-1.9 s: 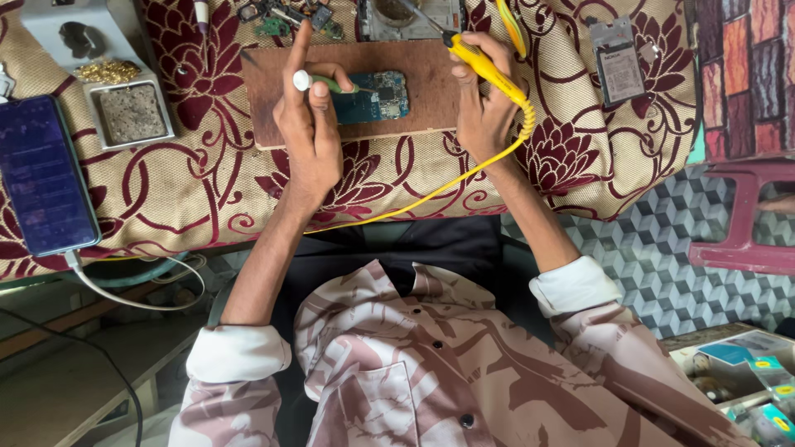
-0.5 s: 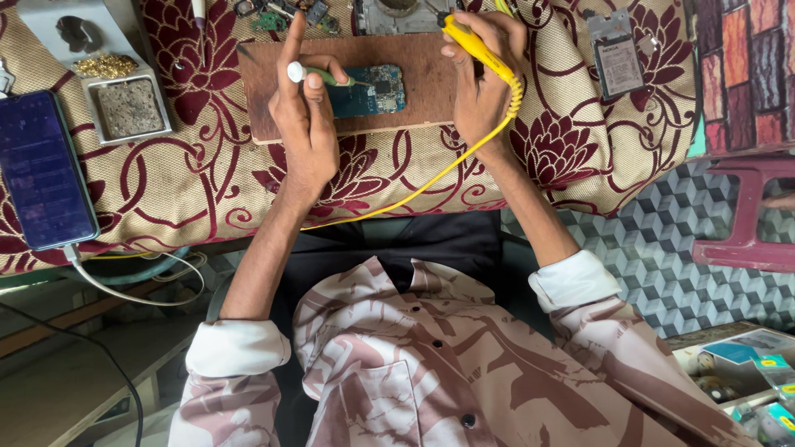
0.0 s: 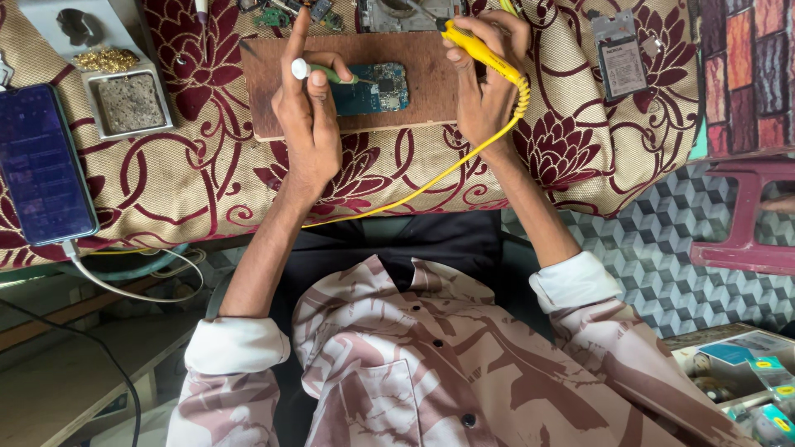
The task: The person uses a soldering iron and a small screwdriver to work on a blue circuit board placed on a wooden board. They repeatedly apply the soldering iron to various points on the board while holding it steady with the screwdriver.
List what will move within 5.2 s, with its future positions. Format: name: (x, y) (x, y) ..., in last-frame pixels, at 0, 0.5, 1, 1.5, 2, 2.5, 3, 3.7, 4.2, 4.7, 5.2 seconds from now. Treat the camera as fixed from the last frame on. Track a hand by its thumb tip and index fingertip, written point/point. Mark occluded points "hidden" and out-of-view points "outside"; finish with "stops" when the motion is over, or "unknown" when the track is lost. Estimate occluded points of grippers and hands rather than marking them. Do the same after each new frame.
yellow soldering iron: (467, 43) (471, 44) (487, 46) (529, 106) (512, 127) (509, 123) (502, 103) (506, 72) (486, 56) (497, 82) (455, 164)
green screwdriver with white cap: (325, 72) (326, 72) (327, 69) (330, 70) (328, 74) (333, 69) (335, 64) (351, 77) (349, 84) (343, 95) (313, 95)
left hand: (315, 72)/(300, 13) (316, 73)/(301, 15) (315, 68)/(301, 10) (317, 69)/(307, 10) (314, 76)/(301, 20) (316, 68)/(304, 11) (320, 60)/(308, 4) (342, 74)/(335, 23) (344, 83)/(335, 34) (335, 91)/(322, 44) (298, 94)/(283, 46)
right hand: (454, 44)/(457, 24) (456, 49)/(462, 27) (489, 63)/(485, 30) (559, 107)/(533, 91) (534, 136)/(517, 116) (526, 132)/(511, 112) (510, 107)/(499, 90) (506, 56)/(516, 76) (471, 35)/(493, 69) (499, 64)/(503, 87) (451, 164)/(448, 151)

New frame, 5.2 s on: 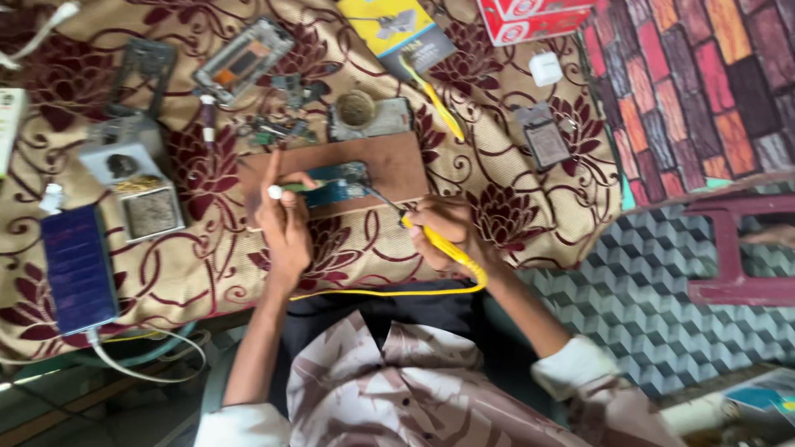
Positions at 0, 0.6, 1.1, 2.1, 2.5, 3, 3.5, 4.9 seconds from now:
yellow soldering iron: (422, 231) (416, 257) (417, 252) (489, 190) (446, 145) (425, 155) (442, 151) (464, 195)
green screwdriver with white cap: (298, 187) (301, 191) (315, 190) (318, 188) (314, 190) stops
left hand: (285, 188)/(273, 153) (291, 195)/(278, 158) (307, 191)/(295, 154) (310, 191)/(306, 154) (304, 194)/(301, 156) (303, 193)/(300, 155) stops
right hand: (420, 232)/(415, 221) (407, 253)/(416, 252) (413, 257)/(413, 240) (491, 203)/(497, 177) (439, 147)/(441, 129) (416, 154)/(419, 137) (438, 156)/(443, 137) (474, 188)/(462, 190)

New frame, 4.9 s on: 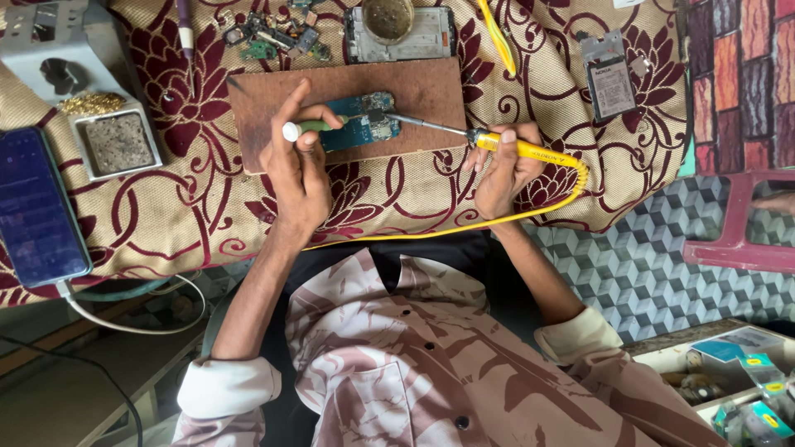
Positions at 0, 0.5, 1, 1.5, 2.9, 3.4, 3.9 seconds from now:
yellow soldering iron: (497, 143) (500, 151) (492, 155) (490, 151) (499, 168) (504, 157) (501, 160)
left hand: (304, 125)/(304, 84) (300, 130)/(303, 98) (302, 130)/(305, 104) (303, 128)/(305, 102) (308, 120)/(311, 91) (308, 118)/(313, 93) (301, 123)/(306, 98)
right hand: (511, 136)/(494, 137) (518, 142)/(501, 140) (505, 147)/(491, 146) (505, 143)/(492, 141) (494, 165)/(515, 160) (520, 142)/(504, 144) (517, 145)/(506, 150)

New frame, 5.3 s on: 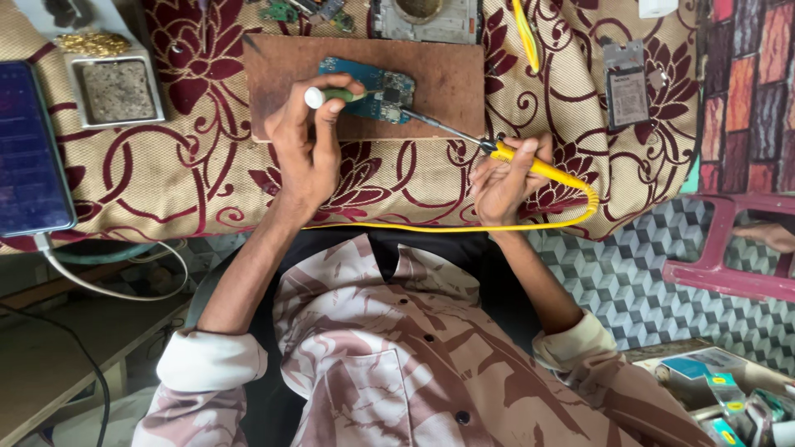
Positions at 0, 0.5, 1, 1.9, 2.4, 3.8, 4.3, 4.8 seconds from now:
yellow soldering iron: (512, 155) (516, 151) (505, 162) (502, 167) (501, 166) (481, 166) (478, 167) (463, 174)
green screwdriver with white cap: (340, 94) (341, 91) (357, 85) (356, 80) (355, 84) (347, 141) (337, 113) (305, 122)
blue circuit board: (366, 89) (368, 91) (367, 91) (367, 91) (367, 91) (372, 99) (370, 100) (360, 108)
left hand: (336, 94)/(341, 82) (335, 95)/(342, 82) (332, 97)/(337, 88) (328, 98)/(334, 89) (326, 96)/(332, 87) (350, 129)/(356, 121) (319, 144)/(347, 117) (310, 310)/(338, 297)
right hand: (532, 144)/(513, 145) (542, 155)/(520, 145) (524, 151)/(510, 151) (519, 156)/(509, 155) (515, 156)/(508, 158) (484, 154)/(485, 167) (480, 154)/(479, 168) (464, 159)/(463, 175)

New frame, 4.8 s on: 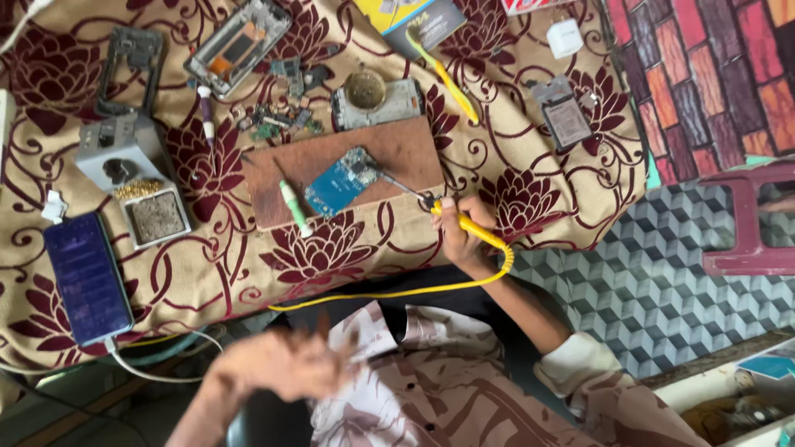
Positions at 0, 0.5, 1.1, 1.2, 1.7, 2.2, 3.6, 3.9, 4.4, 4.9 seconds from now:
yellow soldering iron: (450, 215) (449, 214) (447, 212) (447, 212) (449, 212) (447, 211) (470, 206) (478, 195) (471, 154) (447, 120)
green screwdriver with white cap: (291, 201) (291, 201) (291, 201) (291, 201) (291, 201) (291, 201) (303, 173) (304, 172) (299, 181) (283, 178)
left hand: (335, 367)/(355, 349) (355, 415)/(366, 397) (332, 401)/(342, 382) (315, 411)/(338, 386) (361, 363)/(378, 389) (292, 225)/(245, 216) (291, 178)/(294, 168) (297, 176)/(298, 169) (287, 187)/(303, 177) (291, 182)/(300, 174)
right hand: (446, 202)/(451, 216) (442, 204)/(445, 216) (443, 202)/(445, 215) (440, 203)/(446, 214) (444, 200)/(448, 214) (442, 201)/(447, 214) (470, 196)/(468, 204) (484, 194)/(478, 190) (455, 154)/(470, 137) (437, 114)/(438, 110)

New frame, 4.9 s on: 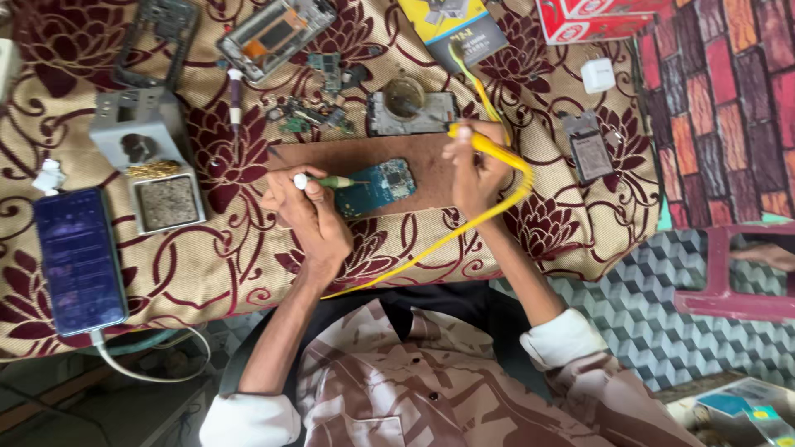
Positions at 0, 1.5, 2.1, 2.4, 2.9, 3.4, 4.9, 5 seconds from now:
yellow soldering iron: (472, 138) (504, 181) (496, 208) (502, 203) (506, 202) (500, 205) (504, 211) (506, 212)
green screwdriver with white cap: (329, 181) (326, 173) (343, 173) (347, 171) (348, 169) (344, 169) (349, 176) (351, 178)
left hand: (314, 182)/(318, 173) (298, 173)/(308, 163) (328, 175)/(328, 165) (334, 183)/(327, 156) (336, 175)/(331, 157) (326, 176)/(330, 160) (336, 183)/(336, 170) (336, 185)/(337, 171)
right hand: (463, 131)/(463, 126) (515, 177)/(494, 170) (513, 206)/(494, 197) (521, 203)/(499, 193) (528, 202)/(507, 193) (517, 202)/(498, 197) (521, 213)/(504, 202) (525, 215)/(506, 202)

